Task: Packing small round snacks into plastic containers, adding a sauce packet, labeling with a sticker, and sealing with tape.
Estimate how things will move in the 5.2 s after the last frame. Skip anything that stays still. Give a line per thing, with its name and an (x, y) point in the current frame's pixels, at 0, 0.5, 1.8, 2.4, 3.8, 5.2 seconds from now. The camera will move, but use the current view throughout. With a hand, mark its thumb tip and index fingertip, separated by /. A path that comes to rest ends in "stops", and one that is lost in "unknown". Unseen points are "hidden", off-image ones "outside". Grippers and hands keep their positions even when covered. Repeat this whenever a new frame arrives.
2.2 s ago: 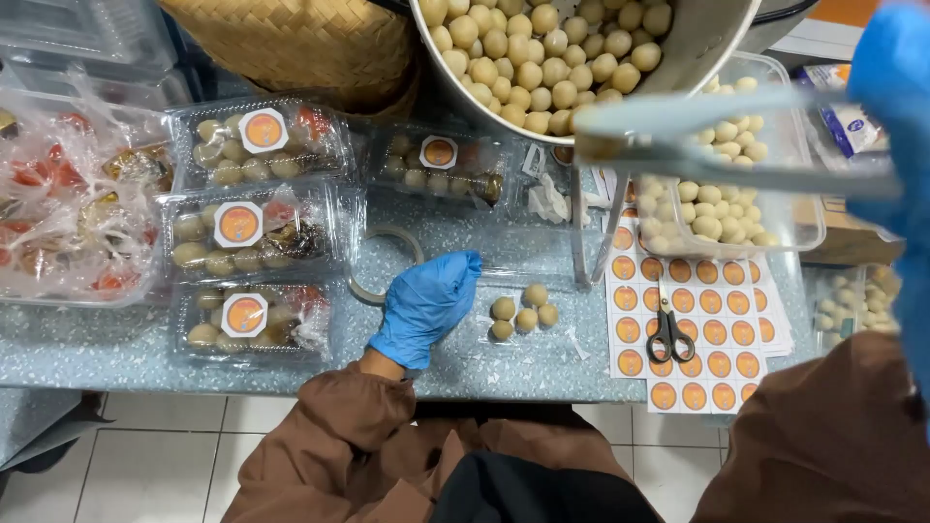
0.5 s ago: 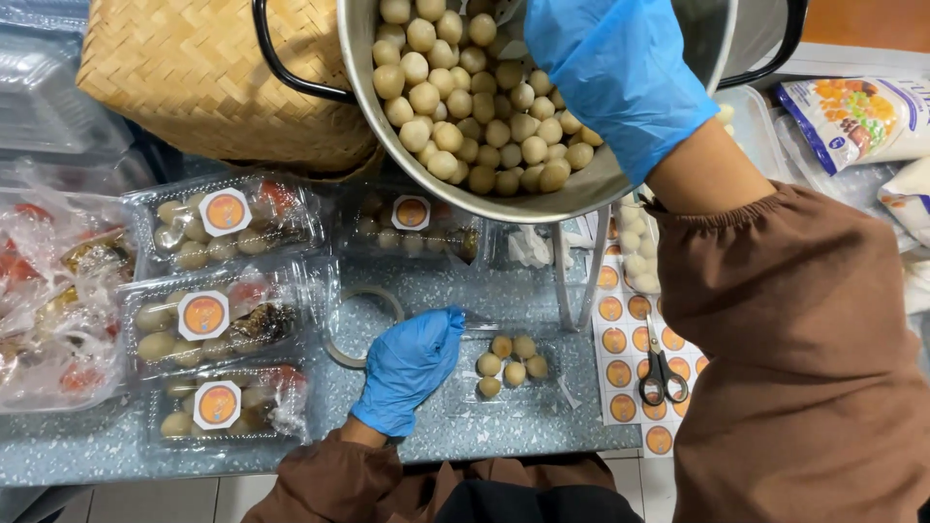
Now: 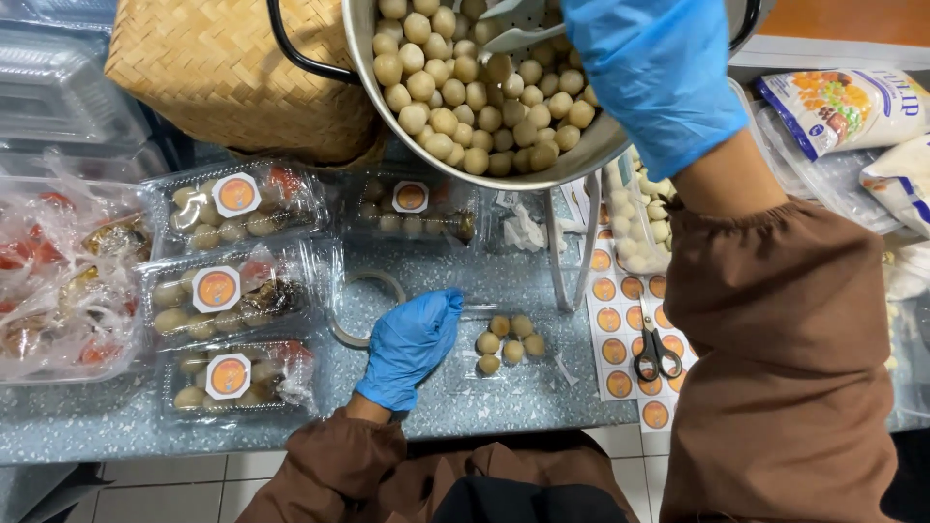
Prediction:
light blue plastic tongs: hidden (666, 352) (572, 292) (735, 263) (761, 257) (784, 203)
round beige snack ball: hidden (513, 354) (478, 333) stops
left hand: (453, 312)/(449, 288) (450, 317)/(452, 297) (469, 268)/(467, 265) (466, 270)/(470, 267) (475, 271)/(477, 269) (482, 274)/(476, 268)

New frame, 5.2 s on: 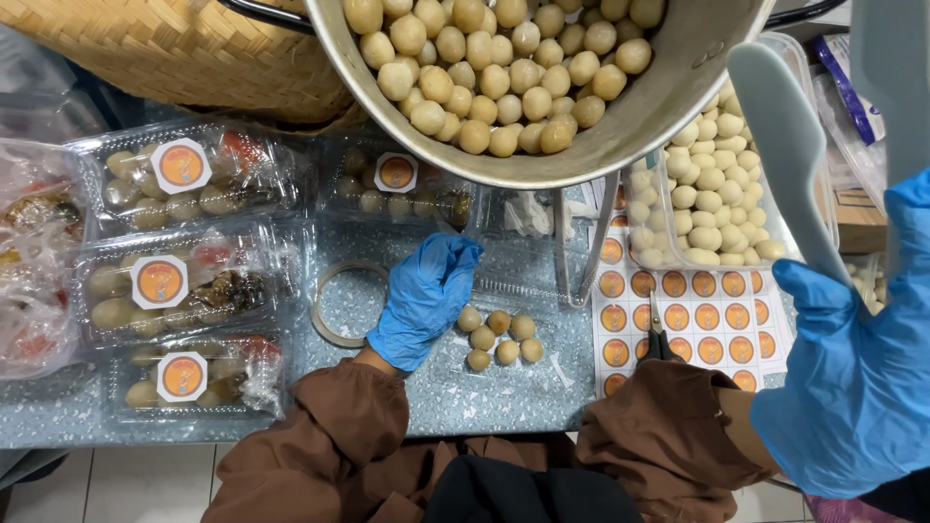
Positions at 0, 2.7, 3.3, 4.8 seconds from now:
light blue plastic tongs: (865, 218) (713, 320) (620, 346) hidden
round beige snack ball: hidden (555, 307) (525, 371) (499, 374)
right hand: outside (710, 241)/(768, 330) (617, 362)/(578, 318) unknown

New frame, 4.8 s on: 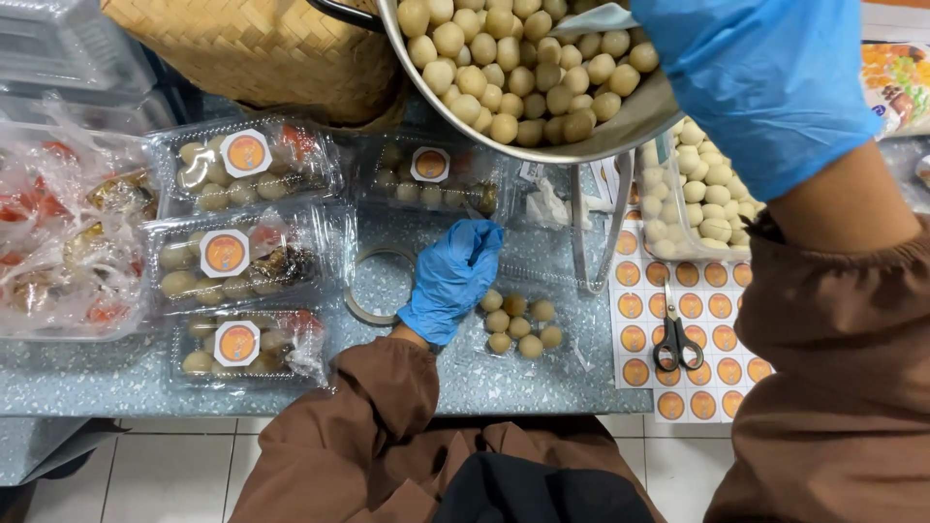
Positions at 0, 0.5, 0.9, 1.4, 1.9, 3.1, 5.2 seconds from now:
light blue plastic tongs: hidden hidden hidden (664, 362) (652, 342) (672, 358) (628, 270)

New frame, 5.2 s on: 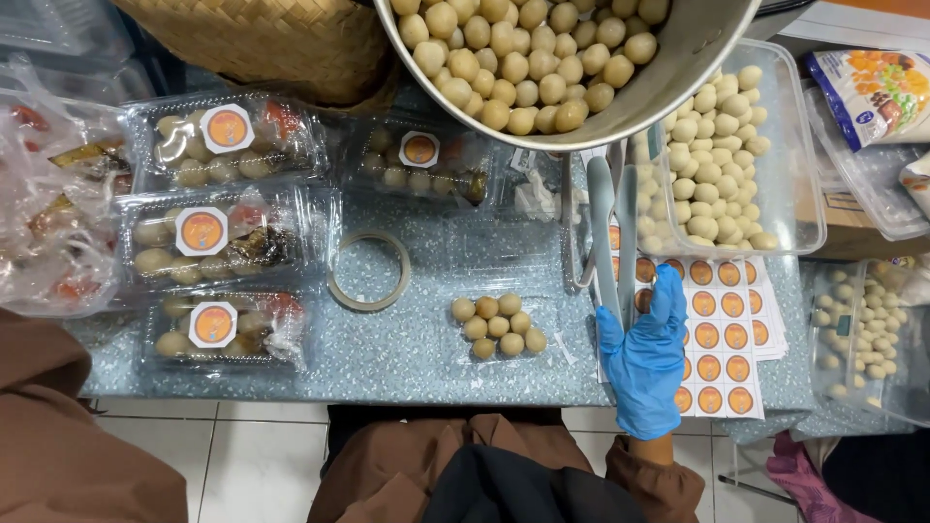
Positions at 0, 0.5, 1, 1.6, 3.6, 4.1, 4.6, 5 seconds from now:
red sauce packet: hidden hidden (268, 217) (544, 334) (583, 310) (589, 322) (632, 366) (665, 233)
dark sauce packet: hidden hidden hidden hidden hidden hidden (442, 485) (526, 212)
right hand: (599, 312)/(666, 274) (595, 309)/(657, 270) (629, 324)/(694, 310) (555, 358)/(563, 302) (587, 326)/(586, 296) (588, 327)/(598, 303) (633, 365)/(651, 361) (651, 235)/(694, 218)

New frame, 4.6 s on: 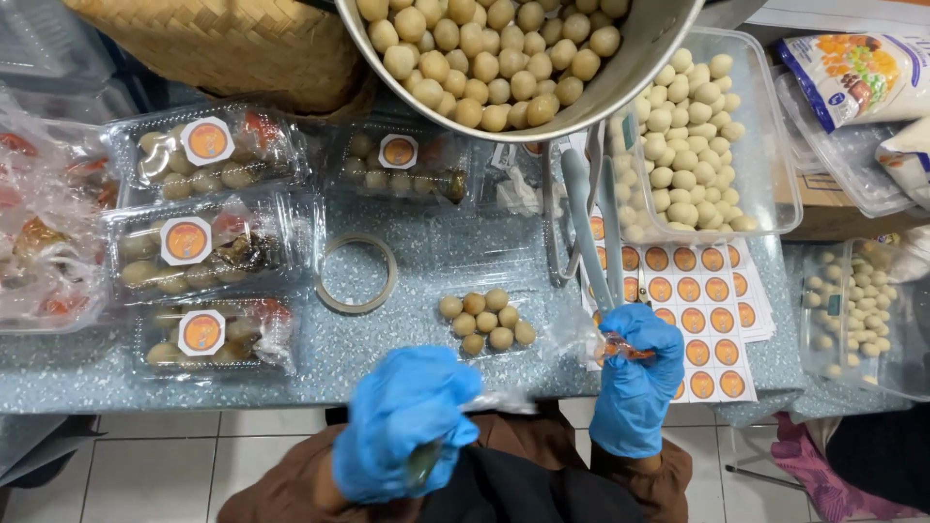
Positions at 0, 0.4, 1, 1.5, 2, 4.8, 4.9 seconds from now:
red sauce packet: (616, 347) (631, 209) (586, 238) (566, 238) (542, 269) hidden hidden
dark sauce packet: (423, 462) (499, 200) (541, 195) (557, 197) (514, 185) (546, 309) (553, 319)
left hand: (454, 424)/(469, 415) (544, 184)/(547, 170) (597, 216)/(554, 164) (619, 273)/(586, 196) (576, 192)/(567, 205) unknown
right hand: (616, 346)/(634, 341) (617, 212)/(658, 194) (565, 244)/(590, 238) (620, 214)/(642, 157) (599, 237)/(575, 159) (575, 306)/(570, 295) (583, 318)/(576, 310)

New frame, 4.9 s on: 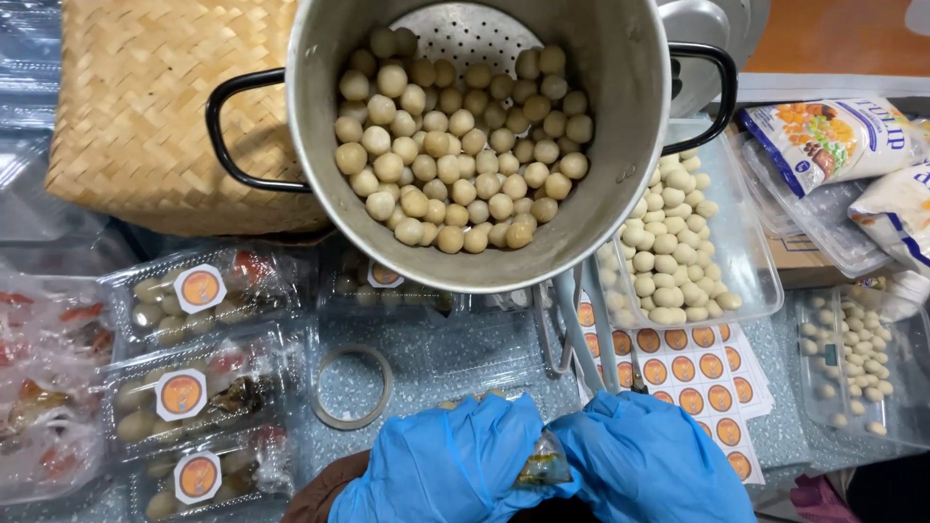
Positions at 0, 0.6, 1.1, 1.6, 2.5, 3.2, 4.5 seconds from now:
clear plastic clamshell container: (480, 370) (480, 370) (480, 370) (480, 370) (480, 370) (480, 370) (482, 432)
red sauce packet: hidden (536, 444) (541, 436) (544, 454) (518, 436) (531, 411) hidden
dark sauce packet: (543, 462) (525, 391) (503, 369) (518, 378) (521, 367) (527, 380) (516, 404)
left hand: (552, 466)/(506, 426) (558, 439)/(546, 367) (548, 411)/(524, 360) (559, 427)/(547, 365) (540, 395)/(518, 339) (449, 399)/(434, 365) (550, 360)/(508, 335)
right hand: (574, 456)/(566, 449) (592, 421)/(594, 438) (610, 435)/(557, 379) (552, 392)/(530, 365) (544, 419)/(529, 351) (544, 393)/(531, 374) (523, 401)/(527, 393)

